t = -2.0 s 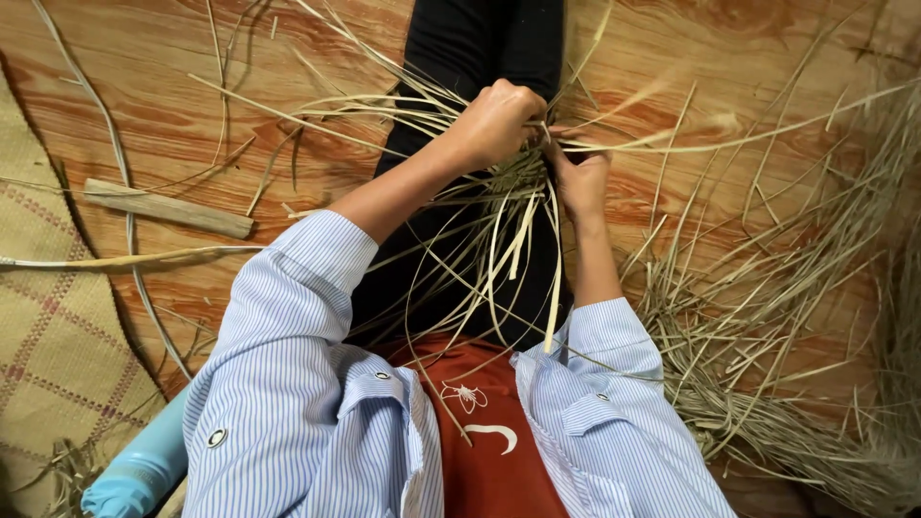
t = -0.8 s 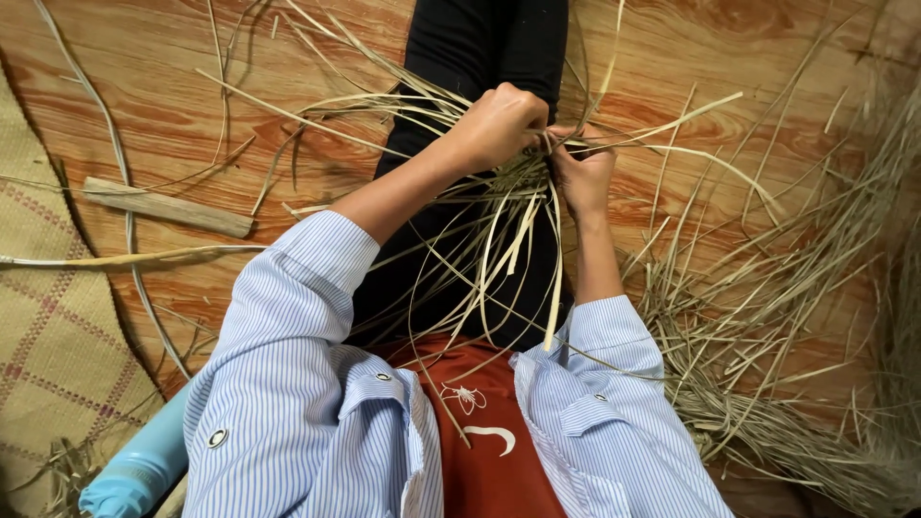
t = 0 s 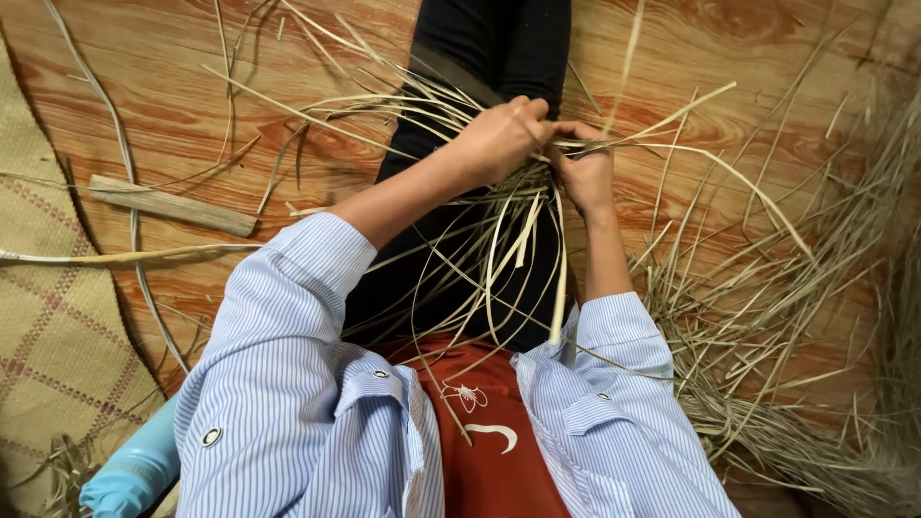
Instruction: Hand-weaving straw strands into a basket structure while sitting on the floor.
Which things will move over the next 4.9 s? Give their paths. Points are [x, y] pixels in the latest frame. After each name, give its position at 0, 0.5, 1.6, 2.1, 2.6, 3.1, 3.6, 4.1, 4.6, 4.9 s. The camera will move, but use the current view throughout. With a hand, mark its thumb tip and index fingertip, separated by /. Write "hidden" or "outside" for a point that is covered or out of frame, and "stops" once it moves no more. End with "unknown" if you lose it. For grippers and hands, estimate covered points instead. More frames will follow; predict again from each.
left hand: [532, 137]/[541, 140] [525, 135]/[524, 131] [529, 122]/[522, 123] [518, 95]/[521, 59] [469, 138]/[459, 134] [481, 159]/[482, 161] [481, 117]/[481, 129] [486, 150]/[497, 147] [482, 149]/[508, 121] [496, 141]/[496, 138]

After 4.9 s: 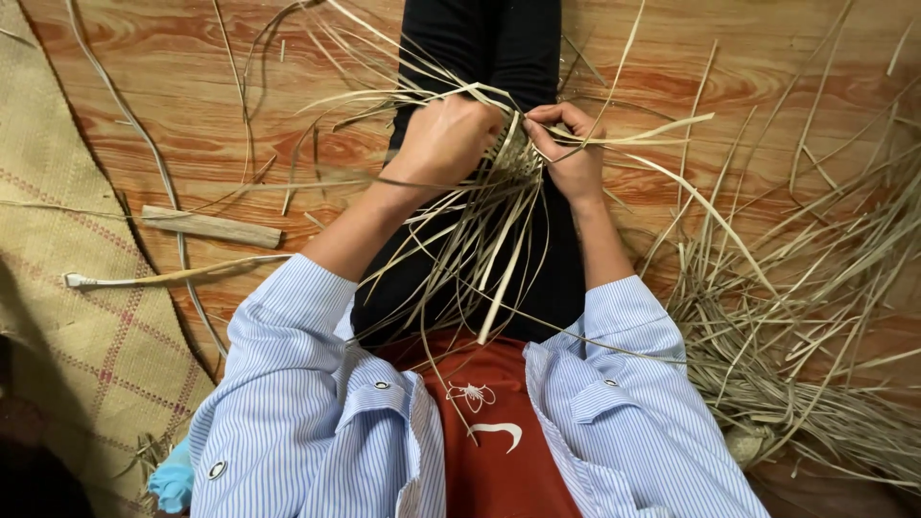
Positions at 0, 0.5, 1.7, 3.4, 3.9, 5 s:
partly woven straw basket: [512, 155] [516, 152] [520, 157] [522, 154] [540, 164] [517, 142]
left hand: [485, 137]/[484, 134] [496, 110]/[510, 87] [513, 104]/[510, 110] [507, 124]/[504, 119] [548, 273]/[585, 299] [521, 113]/[521, 105]
right hand: [525, 124]/[529, 117] [529, 124]/[535, 120] [530, 126]/[543, 109] [545, 133]/[555, 127] [544, 143]/[548, 129] [539, 117]/[549, 114]

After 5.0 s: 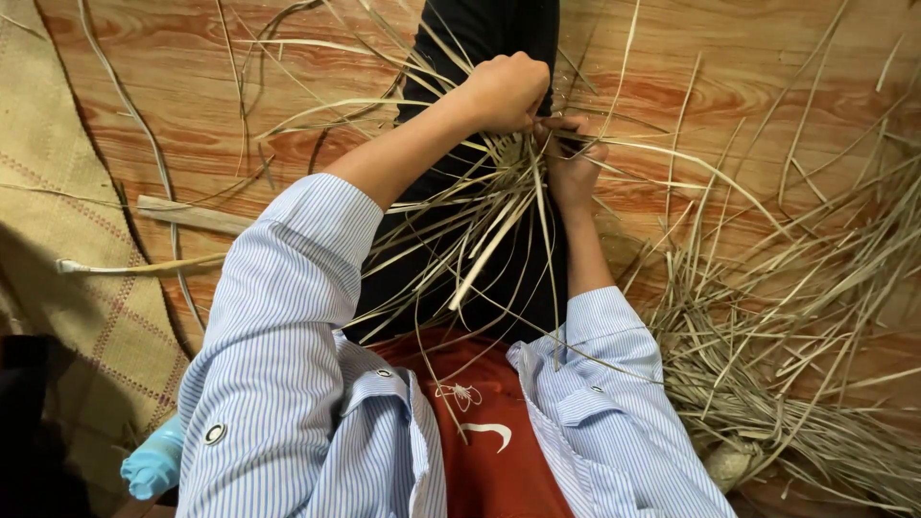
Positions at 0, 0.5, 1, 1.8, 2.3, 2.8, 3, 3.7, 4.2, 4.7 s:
partly woven straw basket: [515, 151] [517, 152] [520, 155] [523, 154] [530, 151] [532, 149] [533, 151] [523, 152] [511, 148] [492, 154]
left hand: [521, 122]/[520, 115] [529, 116]/[528, 112] [533, 132]/[533, 118] [535, 122]/[532, 111] [537, 129]/[538, 115] [534, 129]/[538, 114] [532, 130]/[531, 114] [509, 72]/[503, 63] [419, 162]/[419, 157] [455, 170]/[437, 181]
right hand: [538, 127]/[548, 124] [550, 124]/[552, 119] [568, 112]/[561, 111] [521, 183]/[594, 139] [561, 190]/[568, 171] [546, 185]/[552, 171] [550, 180]/[556, 166] [576, 223]/[583, 179] [664, 389]/[636, 377] [497, 135]/[495, 115]

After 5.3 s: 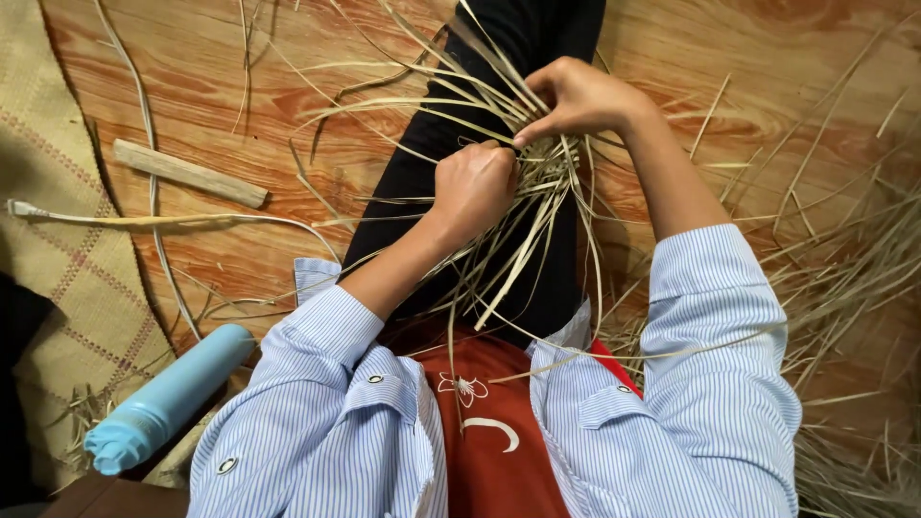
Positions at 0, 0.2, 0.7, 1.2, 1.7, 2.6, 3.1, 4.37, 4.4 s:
partly woven straw basket: [543, 155] [546, 156] [544, 150] [545, 137] [553, 146] [566, 136] [590, 114] [546, 160] [547, 159]
left hand: [506, 176]/[500, 182] [507, 172]/[501, 175] [512, 149]/[497, 142] [520, 116]/[530, 93] [572, 112]/[555, 114] [579, 90]/[575, 89] [593, 61]/[567, 73] [555, 147]/[568, 124] [551, 148]/[572, 112]
right hand: [522, 145]/[526, 115] [508, 148]/[502, 131] [505, 74]/[501, 81] [539, 30]/[530, 43] [560, 17]/[543, 35] [541, 210]/[581, 178] [532, 167]/[570, 82] [616, 188]/[623, 162] [604, 178]/[612, 153]

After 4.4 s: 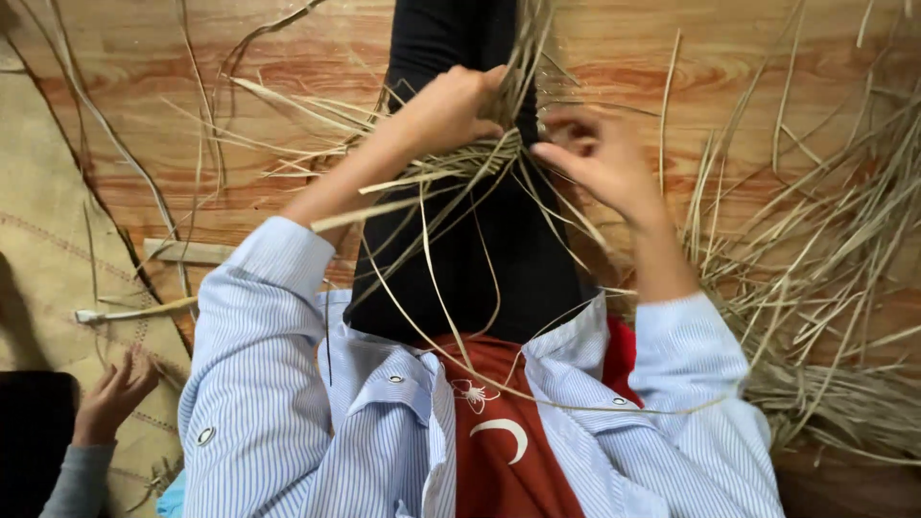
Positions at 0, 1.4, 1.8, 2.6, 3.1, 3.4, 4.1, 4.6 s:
partly woven straw basket: [492, 147] [508, 144] [508, 143] [521, 152] [518, 157] stops
left hand: [495, 135]/[505, 97] [477, 126]/[489, 127] [475, 130]/[486, 130] [497, 133]/[492, 133] [498, 144]/[497, 142] [501, 136]/[502, 122] [502, 143]/[496, 145] [497, 138]/[493, 143]
right hand: [545, 153]/[549, 127] [522, 122]/[521, 107] [524, 119]/[531, 97] [536, 130]/[541, 113] [539, 147]/[544, 139] [541, 140]/[546, 131] [527, 138]/[536, 137] [528, 157]/[527, 153]

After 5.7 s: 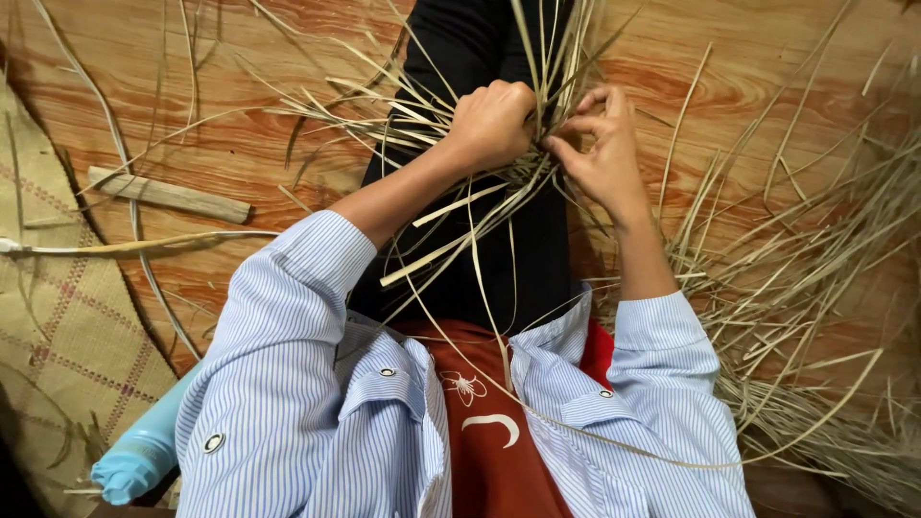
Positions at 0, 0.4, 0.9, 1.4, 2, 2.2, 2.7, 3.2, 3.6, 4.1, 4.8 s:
left hand: [521, 125]/[516, 128] [523, 130]/[517, 127] [527, 122]/[517, 118] [527, 122]/[516, 118] [532, 124]/[521, 126] [533, 144]/[519, 131] [509, 127]/[517, 121] [507, 125]/[528, 123] [519, 123]/[531, 117] [543, 154]/[542, 135] [537, 133]/[543, 139]
right hand: [546, 141]/[562, 146] [549, 154]/[548, 153] [548, 125]/[562, 115] [550, 137]/[557, 137] [561, 143]/[554, 129] [562, 159]/[536, 159] [527, 153]/[537, 142] [529, 153]/[533, 147] [526, 168]/[522, 159] [515, 208]/[516, 172] [582, 152]/[588, 127]

